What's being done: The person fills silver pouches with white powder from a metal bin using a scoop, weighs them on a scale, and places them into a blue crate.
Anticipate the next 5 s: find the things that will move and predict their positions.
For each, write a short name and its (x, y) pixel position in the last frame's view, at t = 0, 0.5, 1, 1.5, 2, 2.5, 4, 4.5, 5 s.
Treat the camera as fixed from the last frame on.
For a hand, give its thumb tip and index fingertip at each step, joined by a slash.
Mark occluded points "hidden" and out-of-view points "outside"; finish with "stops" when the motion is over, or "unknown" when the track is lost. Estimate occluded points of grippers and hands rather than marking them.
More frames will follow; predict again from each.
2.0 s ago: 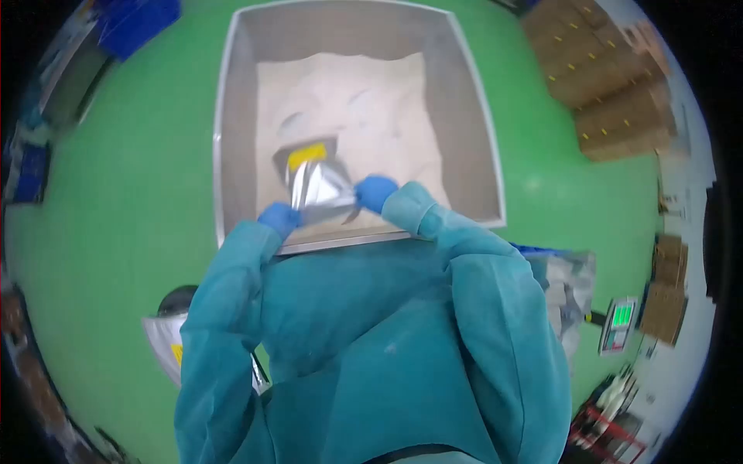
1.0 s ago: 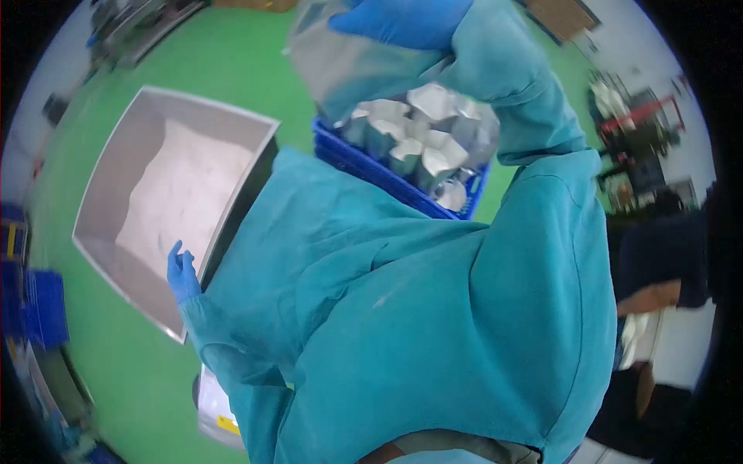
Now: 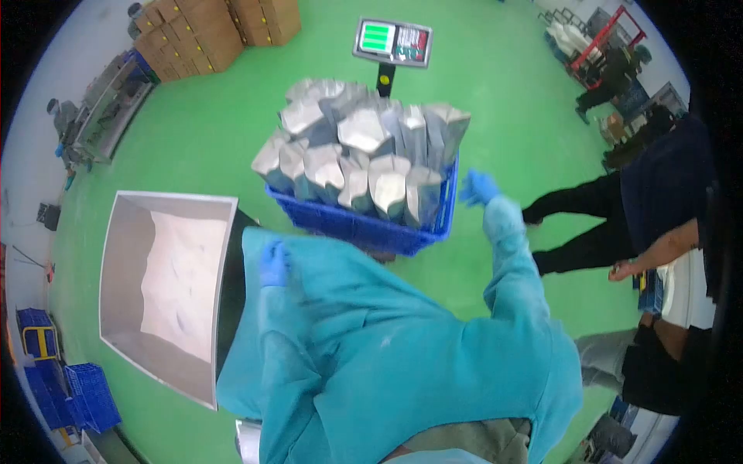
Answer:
silver pouch with yellow label: (247, 441) (255, 442) (263, 442) (271, 443) (272, 450) (243, 431) (158, 340) (172, 387) (169, 354)
left hand: (284, 246)/(281, 242) (331, 202)/(325, 205) (294, 217)/(301, 215) (260, 424)/(254, 431) (276, 431)/(286, 436) (236, 417)/(250, 424) (150, 355)/(151, 354) (191, 402)/(185, 401) (186, 383)/(180, 380)
right hand: (456, 183)/(458, 181) (428, 197)/(417, 199) (417, 168)/(417, 164) (258, 286)/(256, 272) (325, 278)/(324, 272) (401, 197)/(408, 197) (170, 363)/(159, 358) (239, 351)/(237, 346) (190, 301)/(195, 304)

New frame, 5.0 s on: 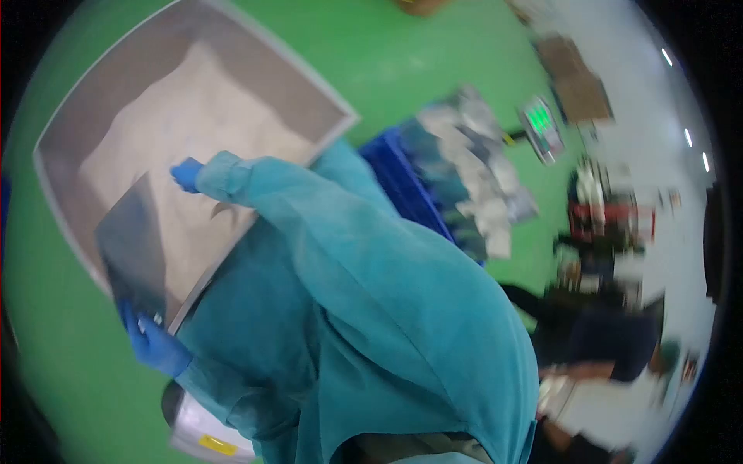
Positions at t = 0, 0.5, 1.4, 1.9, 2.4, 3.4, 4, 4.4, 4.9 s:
silver pouch with yellow label: hidden (499, 280) (525, 274) hidden hidden hidden hidden hidden hidden
silver pouch with yellow label: (134, 249) (167, 278) (122, 274) (72, 275) (70, 269) (111, 221) (99, 239) (101, 238) (106, 235)
metal scoop: (225, 211) (225, 211) (225, 211) (225, 211) (207, 135) (166, 219) (81, 261) (165, 231) (167, 255)
left hand: (141, 314)/(128, 301) (151, 350)/(134, 326) (114, 325)/(101, 306) (79, 308)/(69, 301) (78, 308)/(73, 304) (114, 238)/(108, 230) (105, 260)/(101, 248) (100, 262)/(98, 252) (105, 257)/(100, 247)
right hand: (173, 173)/(176, 181) (522, 236)/(523, 246) (445, 160)/(444, 145) (189, 178)/(198, 164) (213, 142)/(223, 139) (166, 197)/(171, 187) (79, 255)/(81, 244) (171, 228)/(174, 224) (169, 232)/(168, 229)

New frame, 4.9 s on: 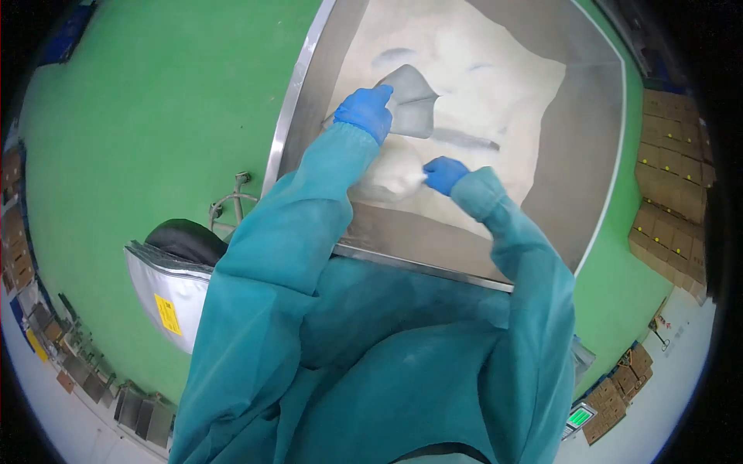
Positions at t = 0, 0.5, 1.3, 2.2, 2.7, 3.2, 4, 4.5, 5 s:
silver pouch with yellow label: (410, 102) (419, 136) (424, 104) (399, 111) (401, 97) (400, 100) (408, 106) (459, 365) outside
metal scoop: (392, 173) (424, 107) hidden (411, 95) (409, 154) (482, 124) (425, 196) hidden hidden
left hand: (381, 109)/(386, 91) (384, 109)/(385, 89) (391, 112)/(390, 100) (380, 102)/(382, 81) (372, 100)/(369, 76) (373, 101)/(373, 75) (382, 111)/(375, 106) (385, 271)/(389, 268) (447, 452)/(481, 438)
right hand: (427, 177)/(425, 169) (451, 105)/(459, 102) (391, 187)/(392, 185) (420, 101)/(423, 101) (429, 153)/(435, 152) (525, 125)/(540, 135) (415, 102)/(421, 101) (481, 301)/(483, 290) (503, 425)/(505, 413)

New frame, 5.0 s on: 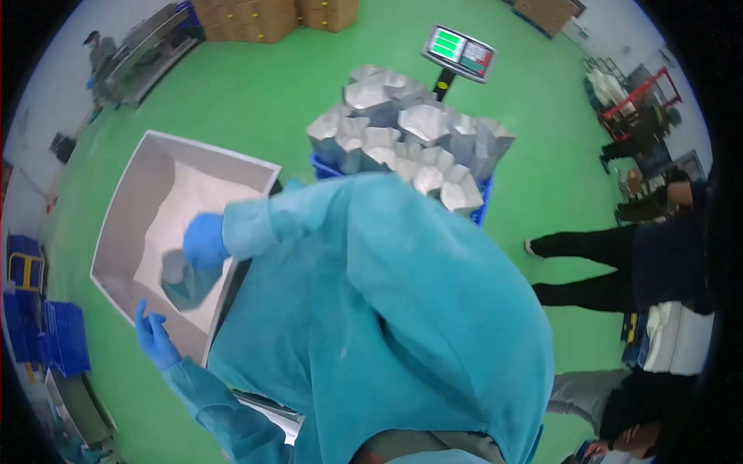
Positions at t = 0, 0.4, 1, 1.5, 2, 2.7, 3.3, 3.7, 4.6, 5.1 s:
silver pouch with yellow label: (189, 280) (485, 136) (474, 210) (485, 205) (465, 204) (470, 207) (478, 206) stops
silver pouch with yellow label: (276, 420) (276, 420) (276, 420) (276, 420) (276, 420) (276, 420) (276, 420) (276, 420) (245, 435) (219, 444)
left hand: (155, 314)/(145, 301) (208, 269)/(205, 255) (230, 273)/(227, 260) (243, 267)/(240, 255) (284, 260)/(282, 248) (287, 260)/(286, 249) (285, 267)/(283, 256) (231, 226)/(243, 213) (265, 411)/(268, 422) (226, 433)/(223, 433)
right hand: (200, 258)/(201, 256) (471, 74)/(476, 71) (474, 182)/(482, 176) (495, 180)/(500, 187) (459, 191)/(465, 191) (484, 185)/(474, 184) (472, 188)/(471, 180) (272, 187)/(269, 176) (241, 278)/(227, 256) (223, 304)/(216, 278)

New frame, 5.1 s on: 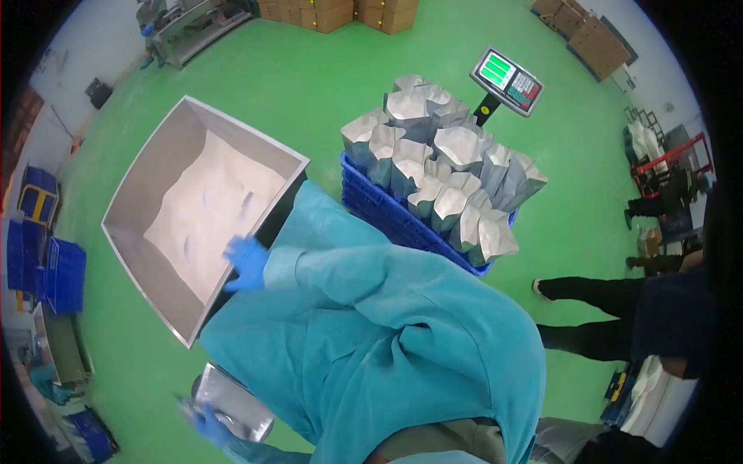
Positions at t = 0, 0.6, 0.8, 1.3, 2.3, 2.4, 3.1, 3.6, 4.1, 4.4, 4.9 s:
silver pouch with yellow label: (495, 235) (495, 235) (495, 235) (495, 235) (495, 235) (495, 235) (495, 235) (495, 235) (477, 242) (473, 242) (468, 226)
silver pouch with yellow label: (195, 413) (180, 331) (201, 294) (183, 257) (131, 286) (132, 284) (133, 279) (174, 272) stops
left hand: (205, 405)/(202, 404) (229, 295)/(219, 296) (275, 281)/(271, 285) (209, 275)/(207, 267) (157, 295)/(154, 293) (158, 295)/(155, 292) (161, 296)/(157, 293) (169, 289)/(167, 286) (167, 289)/(165, 286) (171, 288)/(169, 284) (176, 280)/(180, 271)
right hand: (230, 285)/(228, 258) (252, 319)/(248, 316) (236, 305)/(235, 302) (215, 275)/(214, 270) (231, 311)/(226, 301) (235, 315)/(235, 308) (188, 263)/(192, 262) (323, 143)/(330, 151) (485, 221)/(484, 221) (483, 203)/(486, 207) (271, 201)/(278, 198)

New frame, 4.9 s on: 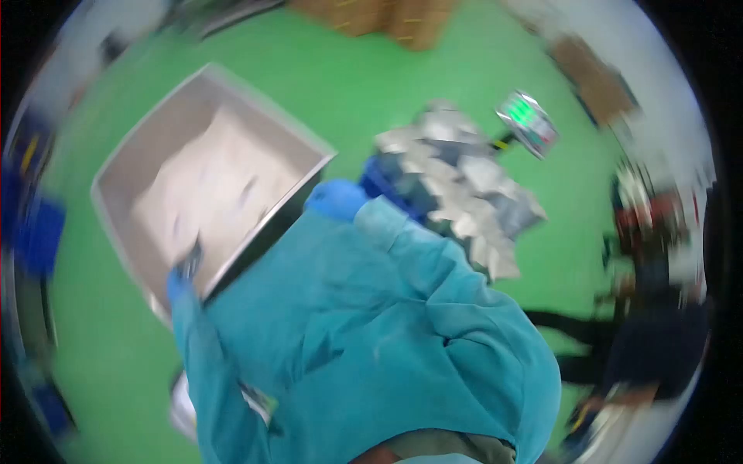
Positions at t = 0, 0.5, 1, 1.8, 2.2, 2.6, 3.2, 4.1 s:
silver pouch with yellow label: (192, 260) (128, 245) (140, 248) (139, 299) (141, 296) (117, 257) (131, 295) (151, 306)
metal scoop: hidden (240, 244) (231, 211) (247, 190) stops
metal bin of white powder: (209, 186) (209, 186) (209, 186) (199, 205) (202, 206) (182, 178) (178, 172) (187, 184)
left hand: (180, 266)/(184, 257) (123, 272)/(120, 264) (133, 276)/(131, 269) (154, 305)/(158, 315) (158, 287)/(161, 304) (136, 253)/(131, 264) (155, 284)/(155, 295) (171, 290)/(174, 299)
right hand: (315, 201)/(319, 200) (246, 222)/(251, 214) (242, 203)/(245, 201) (303, 144)/(314, 138) (294, 139)/(304, 137) (263, 115)/(272, 110) (285, 137)/(290, 138) (294, 152)/(304, 152)

